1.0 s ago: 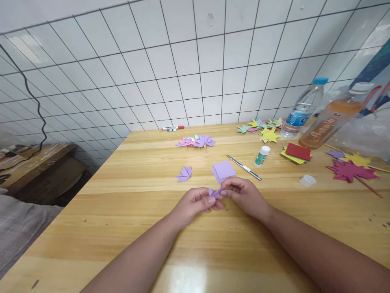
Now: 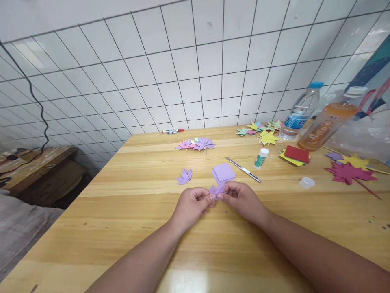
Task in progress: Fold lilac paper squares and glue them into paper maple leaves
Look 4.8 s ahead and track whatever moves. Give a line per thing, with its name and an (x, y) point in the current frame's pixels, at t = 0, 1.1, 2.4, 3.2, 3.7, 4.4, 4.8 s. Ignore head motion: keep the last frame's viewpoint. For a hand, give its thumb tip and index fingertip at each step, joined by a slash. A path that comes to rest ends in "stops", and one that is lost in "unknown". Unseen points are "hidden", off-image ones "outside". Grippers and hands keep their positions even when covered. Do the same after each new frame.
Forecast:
folded lilac paper leaf section: (216, 191) (246, 190) stops
folded lilac paper leaf section: (185, 177) (189, 183) (221, 206) (221, 207) stops
green and white glue stick: (261, 158) (261, 158) (234, 197) (232, 192) (236, 192) (234, 201) (242, 190)
left hand: (217, 195)/(215, 202) (191, 186)/(192, 177) (224, 225)/(226, 215) (221, 221)/(229, 213) (211, 222)/(230, 213) (212, 225)/(226, 215) (211, 224)/(226, 211)
right hand: (218, 196)/(224, 200) (266, 161)/(284, 144) (225, 195)/(228, 199) (224, 189)/(227, 192) (231, 184)/(233, 189) (225, 200)/(228, 203) (240, 181)/(240, 187)

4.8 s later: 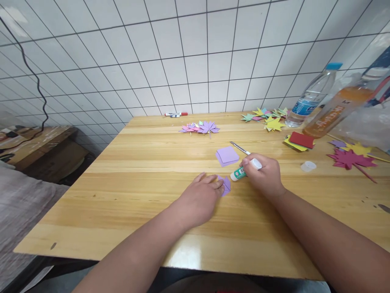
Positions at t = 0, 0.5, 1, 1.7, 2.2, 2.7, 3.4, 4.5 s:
folded lilac paper leaf section: (248, 171) (248, 171) (248, 171) (248, 171) (248, 171) (248, 171) (248, 171) (228, 180)
green and white glue stick: (245, 169) (235, 177) (234, 171) (251, 153) (264, 142) (267, 143) stops
left hand: (214, 199)/(227, 189) (214, 198)/(228, 191) (213, 198)/(228, 192) (224, 196)/(229, 191) (223, 193)/(230, 191) (222, 191)/(229, 188) (223, 192)/(228, 187) (222, 180)/(224, 182)
right hand: (244, 161)/(243, 167) (229, 173)/(230, 177) (230, 168)/(230, 168) (257, 152)/(249, 154) (258, 150)/(257, 141) (262, 148)/(264, 145) (253, 163)/(245, 161) (228, 174)/(230, 178)

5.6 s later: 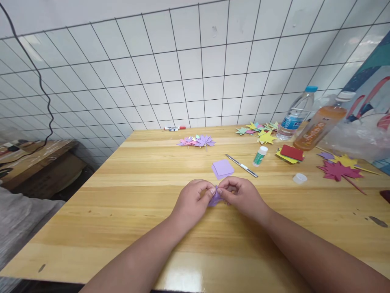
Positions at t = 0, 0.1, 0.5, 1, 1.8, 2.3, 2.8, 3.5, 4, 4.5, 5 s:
folded lilac paper leaf section: (214, 200) (215, 201) (213, 201) (212, 200) (217, 200) (215, 196) (216, 196) (215, 196) (216, 194) (215, 196) (208, 191)
left hand: (214, 189)/(216, 195) (213, 188)/(216, 188) (213, 188)/(216, 195) (205, 179)/(210, 177) (214, 205)/(220, 200) (218, 213)/(224, 200) (219, 213)/(224, 202) (218, 216)/(225, 202) (215, 210)/(223, 203) (217, 202)/(223, 194) (214, 196)/(210, 174)
right hand: (217, 190)/(218, 192) (218, 191)/(219, 193) (218, 194)/(218, 197) (217, 191)/(220, 192) (230, 189)/(226, 189) (231, 191)/(226, 194) (230, 191)/(227, 195) (220, 187)/(228, 191) (217, 185)/(228, 190) (229, 194)/(228, 194) (229, 191)/(225, 193)

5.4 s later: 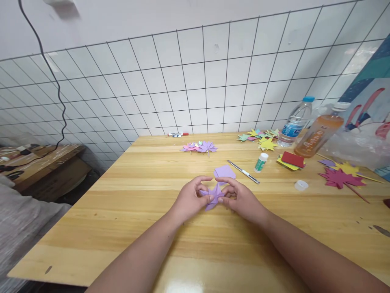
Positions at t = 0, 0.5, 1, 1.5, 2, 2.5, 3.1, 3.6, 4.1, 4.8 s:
folded lilac paper leaf section: (216, 193) (217, 181) (198, 178) stops
folded lilac paper leaf section: (210, 200) (209, 186) (192, 182) (189, 184) stops
lilac paper square: (225, 173) (225, 173) (225, 173) (222, 182) (209, 202) (211, 195) (216, 189) (219, 191) (217, 193) (216, 196)
left hand: (214, 197)/(212, 180) (209, 187)/(203, 171) (192, 182)/(183, 165) (203, 177)/(215, 199) (211, 189)/(214, 195) (214, 187)/(218, 193) (217, 195)/(218, 192) (216, 195)/(216, 198) (216, 198)/(215, 208) (218, 202)/(216, 212)
right hand: (219, 200)/(216, 181) (226, 187)/(225, 168) (229, 183)/(226, 183) (234, 181)/(230, 181) (223, 210)/(210, 203) (218, 195)/(219, 198) (221, 189)/(224, 194) (220, 192)/(217, 190) (220, 191)/(222, 198) (220, 194)/(221, 201)

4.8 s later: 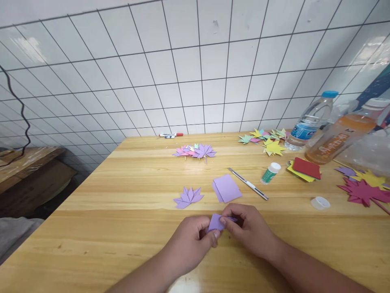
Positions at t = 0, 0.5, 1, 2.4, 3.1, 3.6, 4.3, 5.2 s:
lilac paper square: (217, 222) (217, 223) (219, 217) (222, 211) (222, 211) (222, 208) (218, 211) (217, 210)
left hand: (219, 230)/(217, 244) (219, 230)/(219, 244) (217, 223)/(216, 237) (213, 219)/(213, 232) (209, 208)/(218, 218) (217, 220)/(216, 229) (207, 205)/(216, 213) (217, 219)/(213, 208)
right hand: (222, 218)/(224, 228) (222, 219)/(224, 227) (219, 224)/(218, 223) (223, 217)/(224, 219) (224, 215)/(225, 218) (223, 214)/(224, 217) (230, 202)/(230, 218) (225, 210)/(221, 212)

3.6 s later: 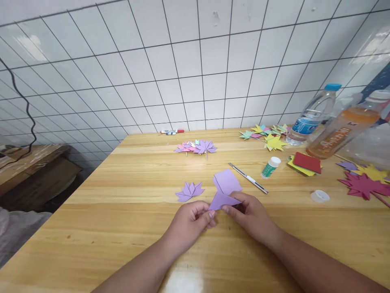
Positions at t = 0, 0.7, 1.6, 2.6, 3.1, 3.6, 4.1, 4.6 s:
left hand: (217, 212)/(216, 221) (207, 198)/(216, 206) (216, 211)/(213, 201) (214, 210)/(213, 211) (218, 216)/(215, 217) (220, 218)/(217, 218) (220, 214)/(216, 217) (211, 202)/(215, 209)
right hand: (223, 206)/(224, 209) (229, 195)/(229, 210) (225, 203)/(221, 205) (227, 221)/(213, 208) (223, 206)/(226, 209) (225, 204)/(227, 208) (223, 205)/(227, 208) (225, 202)/(230, 206)

